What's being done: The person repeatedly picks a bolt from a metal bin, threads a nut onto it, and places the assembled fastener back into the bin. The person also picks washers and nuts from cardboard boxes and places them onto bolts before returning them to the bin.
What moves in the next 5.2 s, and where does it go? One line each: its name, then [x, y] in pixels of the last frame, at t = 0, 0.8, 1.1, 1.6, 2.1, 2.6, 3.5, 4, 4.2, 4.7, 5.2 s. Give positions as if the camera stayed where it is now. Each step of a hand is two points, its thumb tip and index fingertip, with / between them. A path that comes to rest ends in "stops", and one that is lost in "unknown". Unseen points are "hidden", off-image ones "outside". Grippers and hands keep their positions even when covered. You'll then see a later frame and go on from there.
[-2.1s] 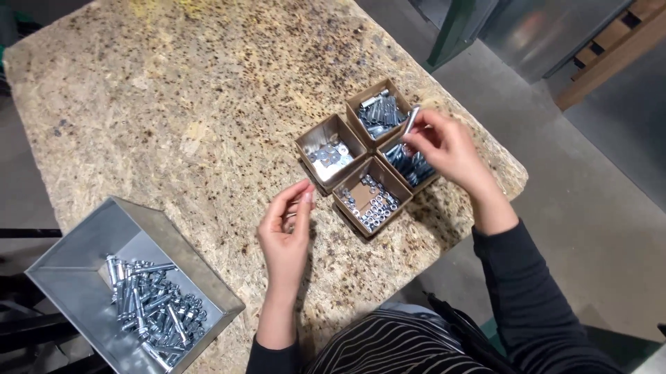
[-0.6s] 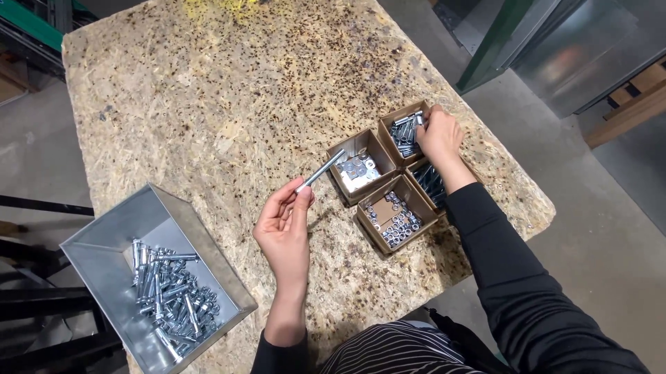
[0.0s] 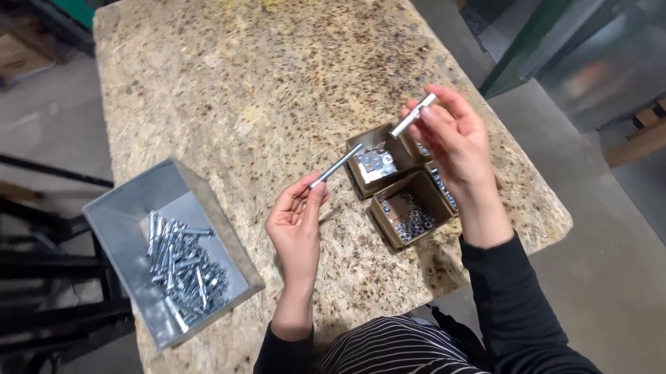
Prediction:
long silver bolt: [336, 166] [296, 210] [296, 208] [277, 188] [264, 177] [264, 179] [285, 196] [294, 192] [297, 190] [311, 182] [331, 178]
slotted metal sleeve: [413, 114] [339, 162] [300, 202] [277, 188] [265, 178] [264, 180] [286, 195] [295, 190] [297, 189] [310, 183] [331, 179]
flat metal washer: hidden hidden hidden hidden hidden hidden [303, 170] [302, 175] [303, 176] [322, 164] [343, 159]
left hand: [321, 186]/[315, 175] [285, 236]/[275, 221] [290, 235]/[279, 217] [273, 222]/[268, 204] [257, 210]/[253, 195] [256, 211]/[252, 196] [275, 219]/[271, 202] [282, 219]/[279, 201] [286, 218]/[283, 200] [297, 212]/[297, 196] [317, 207]/[316, 191]
right hand: [423, 111]/[426, 90] [354, 158]/[359, 128] [310, 196]/[311, 164] [345, 152]/[341, 115] [373, 163]/[373, 154] [379, 163]/[377, 156] [305, 163]/[299, 152] [311, 168]/[293, 155] [311, 184]/[301, 166] [412, 200]/[411, 198] [388, 214]/[398, 207]

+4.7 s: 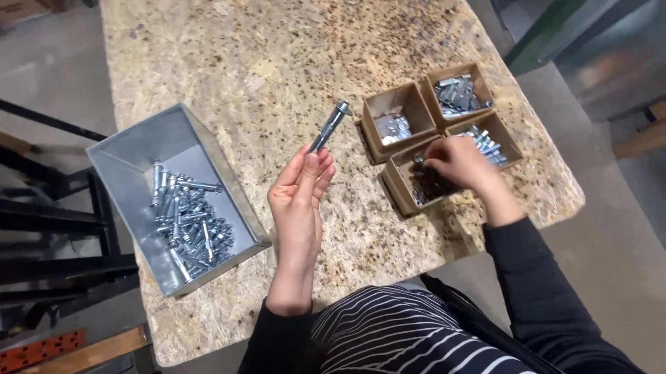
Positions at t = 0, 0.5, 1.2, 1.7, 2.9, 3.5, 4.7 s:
long silver bolt: [329, 128] [350, 125] [354, 122] [343, 122] [270, 160] [284, 148] [291, 152]
slotted metal sleeve: [328, 129] [350, 126] [354, 122] [343, 123] [271, 158] [286, 146] [293, 150]
flat metal washer: [342, 108] [365, 105] [369, 102] [359, 103] [288, 132] [304, 124] [314, 131]
small hex nut: hidden hidden hidden [417, 102] [289, 130] [304, 121] [317, 128]
left hand: [313, 157]/[312, 143] [334, 154]/[332, 139] [338, 149]/[334, 135] [328, 149]/[325, 135] [263, 183]/[248, 168] [271, 177]/[258, 159] [279, 175]/[265, 157]
right hand: [425, 163]/[424, 161] [397, 180]/[408, 174] [400, 177]/[400, 179] [417, 114]/[418, 95] [284, 127]/[285, 132] [310, 129]/[297, 115] [317, 123]/[314, 127]

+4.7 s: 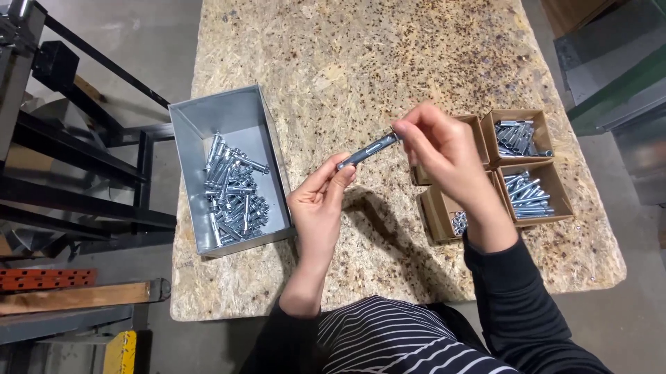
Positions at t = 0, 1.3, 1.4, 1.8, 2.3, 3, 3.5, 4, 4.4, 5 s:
long silver bolt: [367, 152] [376, 147] [369, 146] [256, 138] [208, 144] hidden hidden hidden hidden hidden
slotted metal sleeve: [369, 151] [377, 147] [371, 146] [259, 139] hidden hidden hidden hidden hidden hidden
flat metal washer: [394, 137] [400, 138] [393, 138] [283, 135] hidden hidden hidden hidden hidden hidden
small hex nut: [399, 135] [404, 136] [397, 137] [287, 134] hidden hidden hidden hidden hidden hidden
left hand: [351, 170]/[342, 151] [358, 160]/[358, 144] [354, 158]/[352, 142] [236, 146]/[237, 129] [217, 144]/[209, 139] [233, 142]/[231, 143] [327, 145]/[333, 140] [433, 182]/[441, 173] [451, 187]/[461, 178] [448, 188]/[458, 178]
right hand: [401, 131]/[396, 134] [410, 126]/[404, 135] [404, 128]/[398, 139] [382, 137]/[379, 145] [355, 141]/[353, 151] [391, 142]/[391, 153] [472, 151]/[468, 158] [605, 171]/[596, 174] [551, 185]/[549, 175] [538, 191]/[530, 185]

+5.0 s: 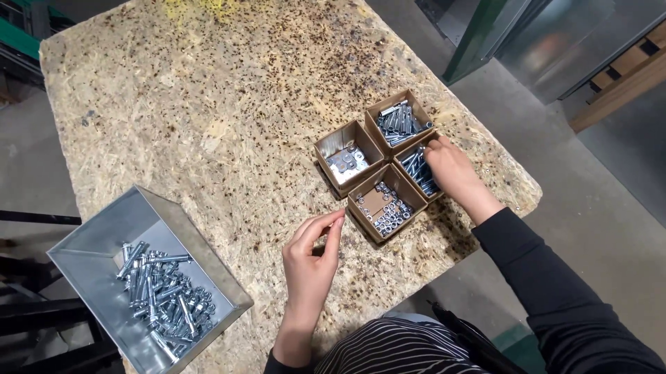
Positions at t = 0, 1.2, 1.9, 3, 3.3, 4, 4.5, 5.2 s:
long silver bolt: hidden [335, 169] [280, 191] [271, 173] [277, 172] [295, 175] stops
slotted metal sleeve: hidden hidden hidden hidden [385, 111] [336, 130] [326, 119] [291, 173]
left hand: [338, 226]/[342, 212] [308, 187]/[307, 175] [251, 208]/[247, 196] [252, 207]/[251, 194] [259, 205]/[257, 191] [273, 207]/[273, 192] [271, 206]/[272, 193] [282, 204]/[280, 190]
right hand: [436, 165]/[428, 162] [321, 180]/[324, 166] [351, 135]/[352, 131] [398, 131]/[394, 126] [391, 123]/[388, 116] [358, 116]/[347, 104] [344, 136]/[335, 126] [285, 187]/[277, 166]

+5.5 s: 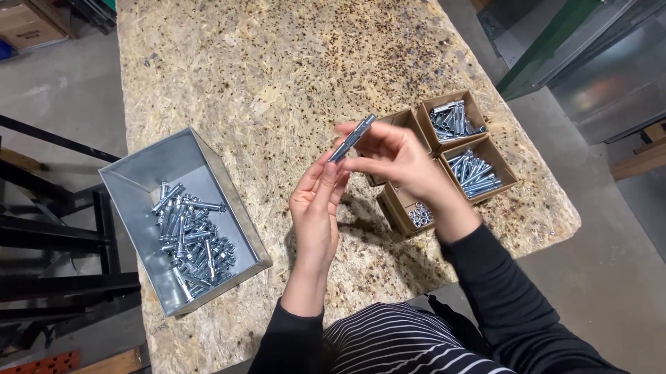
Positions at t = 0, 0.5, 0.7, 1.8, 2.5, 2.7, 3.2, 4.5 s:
long silver bolt: [352, 139] [342, 137] [338, 136] [366, 147] [371, 146] [366, 146] [370, 146] [379, 152]
slotted metal sleeve: [352, 139] [342, 137] [338, 137] [367, 146] [370, 147] [365, 147] [369, 147] [380, 151]
flat metal washer: hidden hidden hidden [399, 126] [384, 129] [379, 129] [383, 129] [403, 138]
left hand: [332, 168]/[332, 153] [322, 168]/[321, 152] [320, 166]/[320, 153] [347, 171]/[342, 156] [352, 178]/[357, 162] [349, 175]/[354, 159] [348, 176]/[354, 160] [353, 177]/[353, 161]
right hand: [349, 160]/[346, 129] [393, 147]/[387, 149] [388, 149]/[385, 146] [393, 136]/[397, 121] [423, 145]/[434, 108] [433, 166]/[437, 151] [419, 213]/[418, 200] [414, 132]/[413, 106]

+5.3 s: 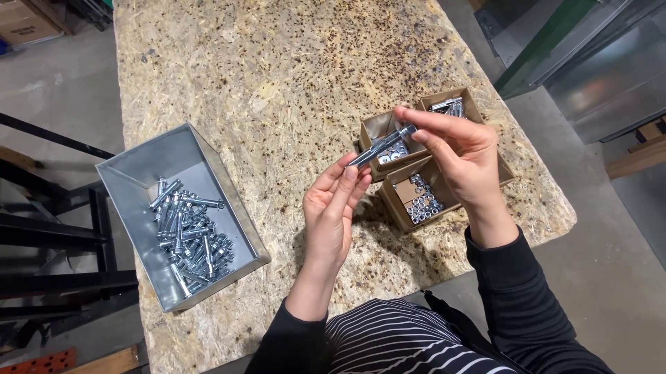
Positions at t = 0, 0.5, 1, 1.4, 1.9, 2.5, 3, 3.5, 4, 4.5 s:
long silver bolt: [377, 149] [373, 149] [371, 150] [371, 152] [372, 152] [371, 150] [372, 152] [376, 154] [373, 153] [359, 148]
slotted metal sleeve: [378, 148] [375, 148] [373, 149] [374, 151] [374, 151] [373, 149] [375, 151] [378, 153] [375, 153] [361, 147]
flat metal washer: [401, 134] [399, 132] [401, 135] [400, 138] [402, 138] [398, 136] [402, 138] [406, 143] [402, 141] [387, 135]
small hex nut: [410, 130] [409, 126] [409, 131] [407, 135] [408, 134] [424, 127] [409, 134] [413, 139] [409, 138] [392, 133]
left hand: [351, 172]/[353, 156] [350, 171]/[346, 156] [349, 171]/[344, 156] [351, 171]/[346, 156] [352, 171]/[347, 156] [347, 169]/[345, 154] [349, 170]/[347, 155] [351, 171]/[348, 157] [349, 170]/[345, 156] [336, 166]/[334, 152]
right hand: [407, 131]/[408, 104] [408, 128]/[403, 117] [409, 133]/[405, 121] [405, 124]/[400, 132] [415, 119]/[408, 136] [424, 131]/[429, 113] [410, 133]/[410, 113] [412, 141]/[402, 139] [428, 131]/[414, 119] [414, 130]/[402, 125]

